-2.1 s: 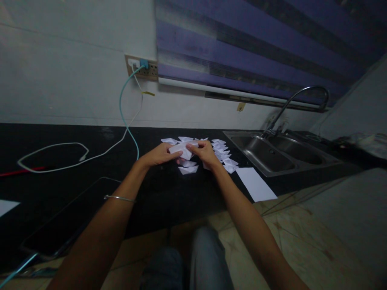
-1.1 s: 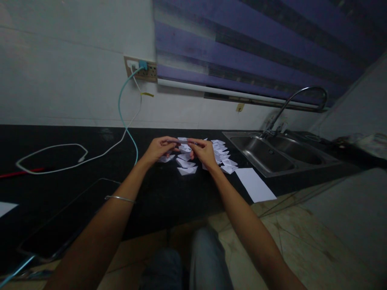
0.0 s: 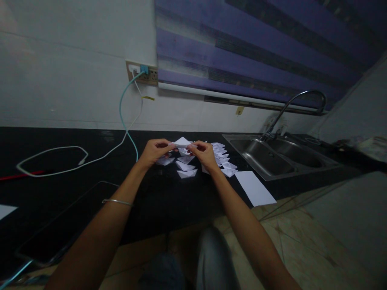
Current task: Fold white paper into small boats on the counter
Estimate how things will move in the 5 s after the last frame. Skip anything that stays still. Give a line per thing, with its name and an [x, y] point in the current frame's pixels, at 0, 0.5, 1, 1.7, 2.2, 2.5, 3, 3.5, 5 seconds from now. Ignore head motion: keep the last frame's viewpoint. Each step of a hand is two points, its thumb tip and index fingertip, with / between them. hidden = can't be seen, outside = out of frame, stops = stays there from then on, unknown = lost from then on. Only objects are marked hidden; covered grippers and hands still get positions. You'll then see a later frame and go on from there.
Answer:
white folded paper: [183, 143] [180, 144] [179, 144] [181, 145] [179, 146] [178, 145] [178, 150] [180, 153] [175, 141]
left hand: [175, 146]/[175, 147] [176, 145]/[172, 136] [183, 150]/[178, 157] [180, 147]/[182, 159] [177, 144]/[177, 152] [174, 146]/[175, 147] [176, 149]/[175, 151] unknown
right hand: [188, 146]/[188, 148] [186, 147]/[188, 144] [184, 148]/[191, 145] [186, 149]/[188, 147] [184, 150]/[185, 147] [192, 144]/[188, 144] [186, 156]/[185, 151] [185, 159]/[185, 156] [187, 148]/[184, 146]

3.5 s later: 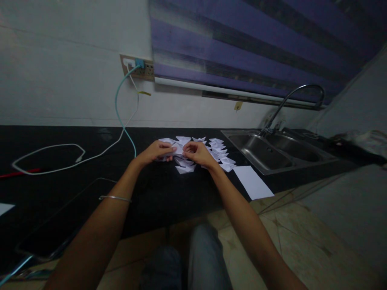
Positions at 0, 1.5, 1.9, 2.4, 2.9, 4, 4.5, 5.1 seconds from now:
white folded paper: [178, 149] [172, 137] [174, 139] [176, 137] [174, 137] [181, 150] [179, 155] [176, 152]
right hand: [183, 154]/[183, 152] [185, 144]/[182, 142] [181, 144]/[181, 143] [183, 143]/[184, 145] [173, 152]/[171, 153] [184, 143]/[184, 147] [181, 149]/[183, 154] [181, 145]/[182, 150]

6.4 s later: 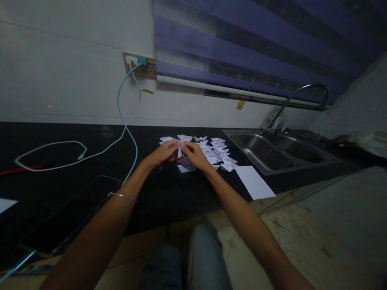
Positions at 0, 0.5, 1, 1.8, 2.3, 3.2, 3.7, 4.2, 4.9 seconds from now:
white folded paper: [180, 151] [182, 145] [183, 144] [183, 146] [187, 143] [187, 145] [186, 144] [184, 146] [182, 151]
left hand: [184, 143]/[180, 150] [183, 144]/[180, 143] [181, 147]/[179, 138] [178, 146]/[182, 138] [187, 140]/[188, 148] [188, 146]/[186, 150] [189, 147]/[189, 148] [187, 149]/[187, 151] [187, 154]/[187, 153]
right hand: [181, 144]/[185, 154] [182, 146]/[183, 152] [186, 148]/[186, 151] [189, 145]/[186, 141] [186, 146]/[184, 139] [187, 147]/[187, 138] [186, 145]/[182, 142] [186, 150]/[180, 143] [186, 149]/[185, 148]

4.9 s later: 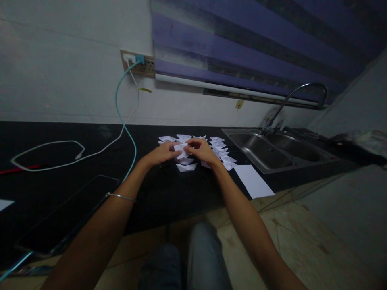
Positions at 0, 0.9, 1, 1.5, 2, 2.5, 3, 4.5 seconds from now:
white folded paper: [181, 150] [183, 146] [181, 145] [184, 140] [187, 141] [181, 142] [180, 144] [182, 148]
left hand: [185, 153]/[186, 152] [183, 150]/[184, 149] [183, 149]/[184, 147] [185, 147]/[178, 157] [185, 150]/[180, 155] [180, 142]/[178, 147] [178, 147]/[178, 138] [181, 144]/[180, 151]
right hand: [184, 148]/[184, 147] [185, 143]/[187, 145] [184, 144]/[185, 147] [186, 141]/[191, 147] [186, 140]/[186, 143] [180, 144]/[185, 146] [179, 146]/[184, 144] [184, 143]/[187, 144]

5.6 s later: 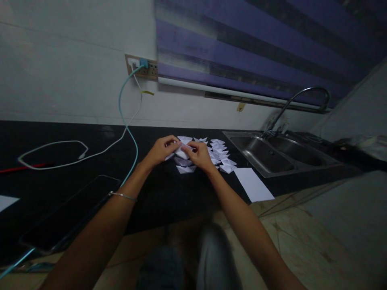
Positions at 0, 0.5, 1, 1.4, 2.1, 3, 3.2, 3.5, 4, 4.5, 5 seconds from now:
white folded paper: [180, 151] [180, 141] [183, 139] [182, 142] [180, 138] [182, 142] [182, 142] [179, 144] stops
left hand: [182, 145]/[181, 146] [178, 137]/[174, 139] [180, 139]/[177, 141] [182, 143]/[180, 141] [177, 139]/[174, 143] [180, 143]/[173, 139] [182, 142]/[175, 139] [184, 145]/[179, 154] [181, 140]/[175, 157] [180, 138]/[180, 147] [181, 142]/[181, 148]
right hand: [182, 146]/[185, 153] [183, 145]/[183, 142] [182, 142]/[181, 147] [183, 144]/[180, 143] [185, 141]/[184, 142] [184, 142]/[190, 141] [185, 143]/[190, 141] [183, 145]/[189, 142] [183, 145]/[185, 142] [185, 143]/[185, 140] [181, 148]/[182, 141]

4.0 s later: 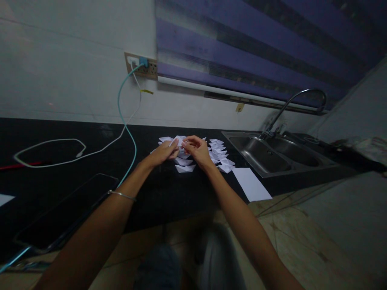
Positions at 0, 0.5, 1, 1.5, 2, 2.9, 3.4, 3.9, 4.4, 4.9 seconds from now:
white folded paper: [178, 143] [179, 144] [179, 145] [182, 145] [181, 147] [181, 145] [183, 144] [180, 146] [181, 151] [183, 142]
left hand: [180, 139]/[173, 156] [179, 138]/[179, 146] [180, 141]/[179, 148] [184, 148]/[182, 156] [181, 149]/[180, 157] [179, 148]/[183, 144] [183, 141]/[184, 148] [185, 151]/[183, 157] [183, 145]/[182, 152] [177, 136]/[176, 143]
right hand: [182, 144]/[184, 142] [184, 143]/[184, 140] [180, 148]/[181, 141] [182, 148]/[180, 143] [181, 149]/[180, 142] [183, 148]/[185, 144] [186, 146]/[183, 142] [184, 144]/[182, 144] [182, 145]/[182, 150] [190, 136]/[188, 138]

